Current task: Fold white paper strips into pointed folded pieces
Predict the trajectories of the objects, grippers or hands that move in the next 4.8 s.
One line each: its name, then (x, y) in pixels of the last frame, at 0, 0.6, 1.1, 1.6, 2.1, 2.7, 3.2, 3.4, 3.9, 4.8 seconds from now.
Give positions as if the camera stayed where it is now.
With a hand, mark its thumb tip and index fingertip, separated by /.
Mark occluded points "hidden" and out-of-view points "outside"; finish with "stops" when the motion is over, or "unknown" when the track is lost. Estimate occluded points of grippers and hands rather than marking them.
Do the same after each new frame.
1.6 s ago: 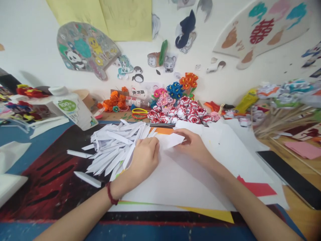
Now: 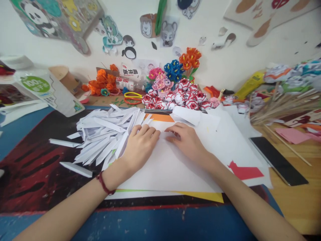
left hand: (156, 137)/(159, 135) (155, 137)/(157, 133) (160, 137)/(161, 131) (157, 139)/(160, 135) (158, 141)/(160, 138) (159, 142)/(159, 141) (158, 142)/(160, 139) (159, 143)/(159, 141) (156, 142)/(159, 139) (160, 139)/(157, 142)
right hand: (168, 137)/(166, 133) (169, 136)/(165, 132) (170, 136)/(165, 134) (168, 137)/(163, 134) (170, 136)/(168, 138) (170, 139)/(169, 142) (171, 138)/(170, 139) (167, 140)/(167, 142) (171, 141)/(173, 144) (169, 140)/(169, 139)

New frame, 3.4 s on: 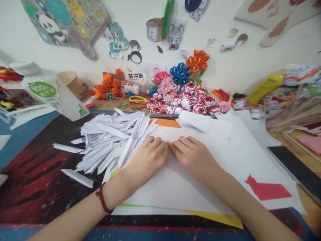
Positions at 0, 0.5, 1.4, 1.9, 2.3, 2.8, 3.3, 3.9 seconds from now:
left hand: (165, 151)/(165, 149) (162, 151)/(164, 147) (166, 147)/(162, 150) (165, 147)/(163, 148) (165, 149)/(162, 152) (157, 147)/(156, 153) (161, 152)/(159, 155) (159, 152)/(159, 154)
right hand: (174, 149)/(173, 151) (178, 149)/(180, 152) (175, 148)/(176, 147) (177, 146)/(174, 149) (176, 147)/(174, 151) (179, 145)/(176, 151) (174, 149)/(174, 153) (174, 149)/(172, 149)

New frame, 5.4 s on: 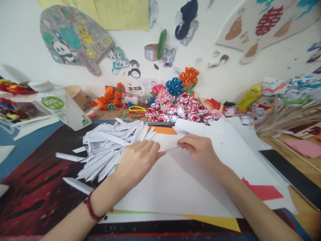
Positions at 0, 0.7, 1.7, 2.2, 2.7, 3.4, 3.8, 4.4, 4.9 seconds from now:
pointed folded white paper strip: (171, 149) (153, 128) (119, 133) stops
left hand: (164, 153)/(155, 154) (147, 142)/(143, 150) (150, 154)/(151, 161) (156, 157)/(158, 163) (168, 143)/(166, 150) (168, 147)/(166, 155) (169, 148)/(167, 155) stops
right hand: (185, 143)/(179, 147) (198, 128)/(194, 128) (197, 131)/(192, 132) (195, 136)/(193, 133) stops

